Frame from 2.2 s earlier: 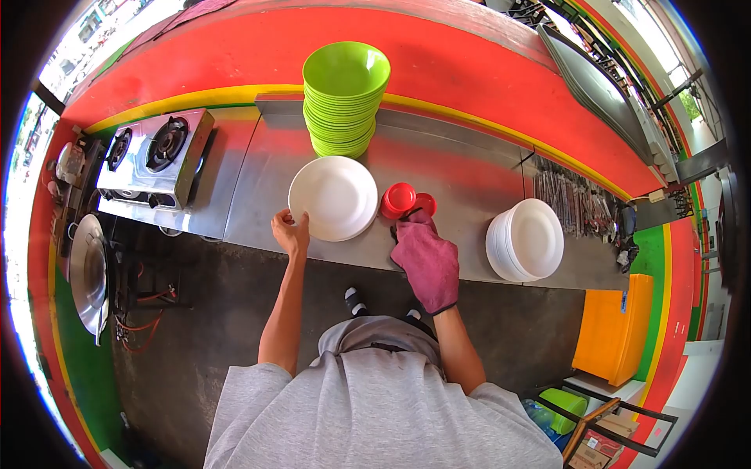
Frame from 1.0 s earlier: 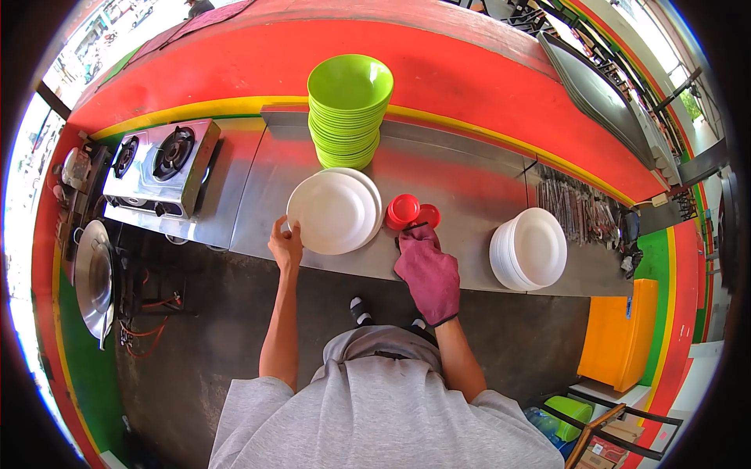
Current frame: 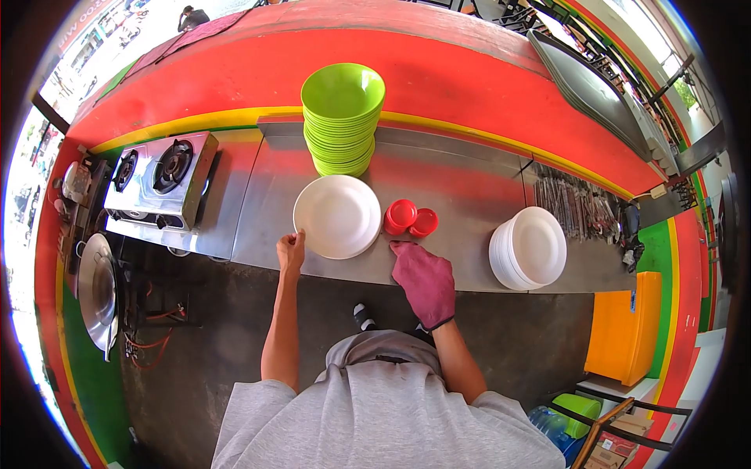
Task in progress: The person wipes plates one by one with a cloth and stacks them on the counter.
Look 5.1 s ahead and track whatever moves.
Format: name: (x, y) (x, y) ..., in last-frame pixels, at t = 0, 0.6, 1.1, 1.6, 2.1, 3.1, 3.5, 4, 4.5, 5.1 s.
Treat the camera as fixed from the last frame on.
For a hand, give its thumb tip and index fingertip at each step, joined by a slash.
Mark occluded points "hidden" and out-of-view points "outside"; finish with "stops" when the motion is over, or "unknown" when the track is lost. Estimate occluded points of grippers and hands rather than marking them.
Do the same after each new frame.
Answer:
maroon cloth: (425, 283) (423, 280) (402, 261) (398, 253) (428, 254) (458, 241) (468, 249) (468, 259) (486, 261) (484, 265)
white plate: (337, 217) (332, 217) (372, 239) (406, 252) (404, 247) (449, 241) (458, 234) (444, 224) (452, 245) (449, 264)
left hand: (302, 230)/(300, 240) (292, 222)/(298, 222) (328, 240)/(340, 233) (364, 248)/(375, 242) (363, 249)/(371, 242) (416, 235)/(421, 237) (419, 238)/(423, 243) (400, 240)/(405, 229) (415, 229)/(411, 223) (431, 232)/(429, 235)
right hand: (405, 268)/(406, 248) (402, 271)/(404, 247) (376, 290)/(380, 268) (370, 279)/(372, 256) (402, 269)/(410, 246) (437, 245)/(447, 226) (454, 246)/(463, 235) (466, 249)/(467, 243) (478, 254)/(481, 243) (476, 258)/(480, 244)

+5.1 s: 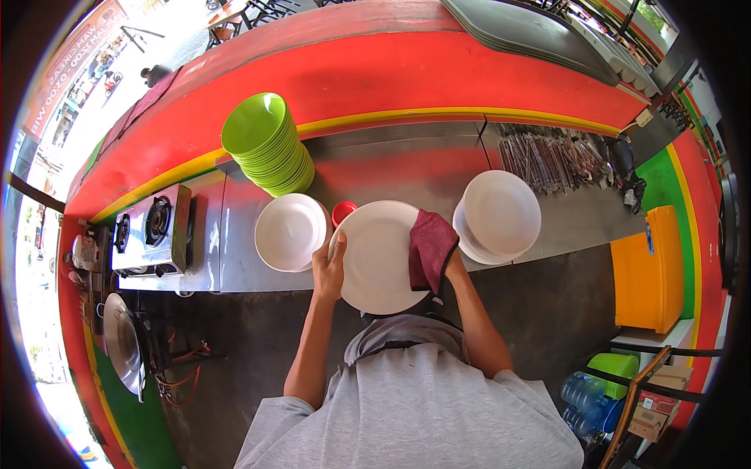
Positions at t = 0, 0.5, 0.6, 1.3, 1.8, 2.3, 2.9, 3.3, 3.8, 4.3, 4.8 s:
maroon cloth: (431, 249) (421, 257) (425, 255) (433, 238) (419, 250) (432, 242) (418, 252) (427, 255) (426, 254) (422, 266) (430, 270)
white plate: (383, 257) (378, 239) (381, 238) (385, 252) (376, 231) (383, 257) (378, 231) (380, 238) (376, 254) (384, 240) (366, 228)
left hand: (340, 232)/(351, 233) (332, 247)/(340, 239) (338, 244)/(346, 238) (344, 221)/(352, 227) (327, 243)/(339, 234) (352, 222)/(356, 230) (324, 237)/(336, 228) (326, 241)/(337, 240) (331, 237)/(339, 235) (336, 252)/(347, 244) (321, 252)/(323, 241)
right hand: (419, 244)/(422, 227) (411, 243)/(417, 234) (413, 242)/(418, 236) (424, 237)/(429, 217) (411, 234)/(414, 229) (423, 239)/(431, 219) (412, 238)/(412, 234) (415, 243)/(420, 236) (414, 246)/(419, 230) (415, 252)/(424, 241) (413, 262)/(416, 256)

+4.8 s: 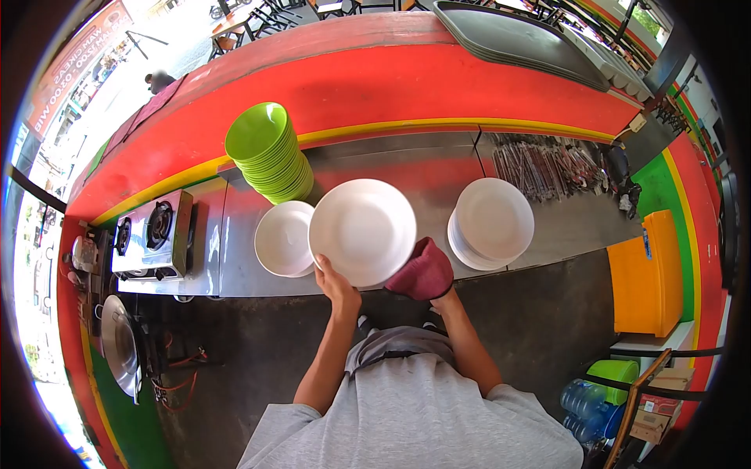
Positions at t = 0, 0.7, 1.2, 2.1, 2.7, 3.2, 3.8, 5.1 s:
maroon cloth: (424, 272) (452, 235) (438, 248) (425, 261) (436, 279) (469, 291) (535, 285) (522, 271)
white plate: (363, 232) (404, 262) (387, 255) (378, 238) (372, 236) (418, 256) (479, 262) (496, 217)
left hand: (318, 254)/(321, 245) (357, 275)/(377, 267) (328, 259)/(347, 277) (315, 237)/(340, 241) (311, 247)/(329, 238) (359, 251)/(358, 241) (460, 241)/(454, 213) (466, 215)/(452, 201)
right hand: (407, 264)/(410, 259) (444, 226)/(442, 213) (426, 240)/(434, 225) (419, 240)/(419, 225) (420, 280)/(425, 270) (469, 271)/(460, 265) (530, 264)/(520, 261) (533, 252)/(525, 262)

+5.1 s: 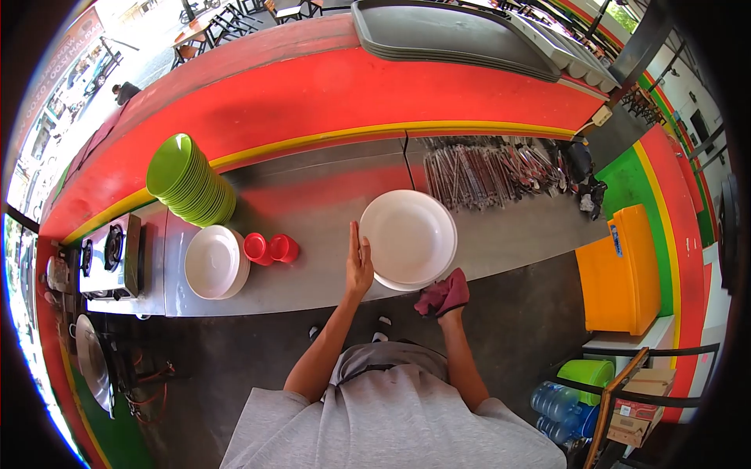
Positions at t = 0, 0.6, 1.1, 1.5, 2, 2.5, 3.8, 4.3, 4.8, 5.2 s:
maroon cloth: (444, 294) (387, 317) (276, 321) (241, 295) (234, 289) (238, 292) (259, 316) (218, 328) (227, 309) (232, 304)
white plate: (214, 261) (214, 261) (214, 261) (212, 264) (207, 264) (208, 268) (228, 295) (237, 301) (235, 309) (235, 308)
left hand: (364, 239)/(353, 223) (265, 282)/(276, 270) (190, 285)/(180, 288) (189, 278)/(182, 269) (184, 280)/(176, 269) (177, 286)/(173, 273) (180, 288)/(200, 283) (189, 293)/(208, 287) (188, 298)/(208, 297) (190, 299)/(209, 303)
right hand: (458, 273)/(447, 284) (398, 292)/(395, 309) (276, 295)/(272, 313) (227, 292)/(234, 286) (217, 285)/(223, 275) (227, 281)/(232, 282) (247, 307)/(249, 290) (217, 339)/(211, 326) (216, 321)/(213, 304) (219, 313)/(221, 295)

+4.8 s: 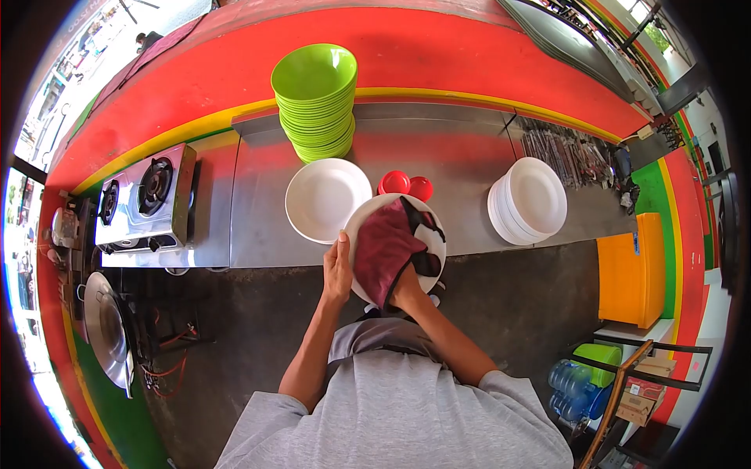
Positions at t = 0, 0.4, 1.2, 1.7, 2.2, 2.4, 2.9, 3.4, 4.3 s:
maroon cloth: (388, 249) (400, 242) (386, 247) (400, 236) (398, 258) (383, 262) (394, 243) (414, 259) (455, 263)
white plate: (393, 250) (392, 249) (393, 240) (380, 240) (375, 233) (374, 231) (379, 239) (375, 236) (390, 261)
left hand: (340, 234)/(358, 235) (340, 236)/(358, 242) (341, 229)/(359, 225) (330, 236)/(345, 236) (325, 231)/(342, 228) (326, 228)/(342, 224) (330, 237)/(343, 231) (321, 238)/(339, 232) (366, 229)/(366, 218)
right hand: (370, 264)/(366, 244) (379, 253)/(381, 232) (361, 268)/(356, 250) (378, 243)/(380, 224) (377, 269)/(377, 242) (362, 282)/(359, 255) (377, 245)/(377, 225) (408, 232)/(418, 214) (434, 261)/(436, 245)

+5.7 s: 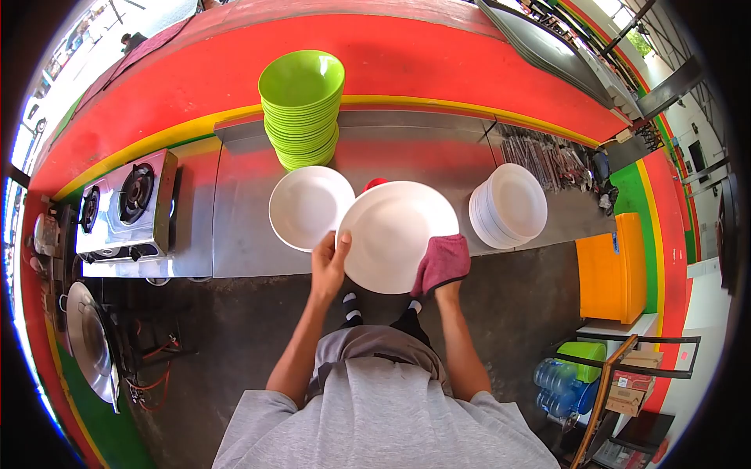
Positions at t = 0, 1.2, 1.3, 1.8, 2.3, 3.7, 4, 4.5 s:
maroon cloth: (442, 263) (466, 249) (479, 243) (512, 222) (500, 240) (513, 230) (515, 230) (514, 222)
white plate: (397, 237) (430, 223) (444, 220) (480, 239) (471, 225) (491, 258) (498, 260) (482, 239)
left hand: (342, 233)/(349, 233) (386, 239)/(394, 233) (404, 228)/(407, 226) (474, 215)/(466, 215) (446, 231)/(442, 229) (475, 224)/(460, 242) (490, 222)/(473, 242) (438, 230)/(449, 243)
right hand: (430, 249)/(436, 245) (455, 242)/(460, 232) (469, 236)/(473, 226) (499, 221)/(497, 209) (492, 231)/(492, 228) (502, 230)/(502, 222) (504, 227)/(503, 221) (500, 215)/(503, 202)

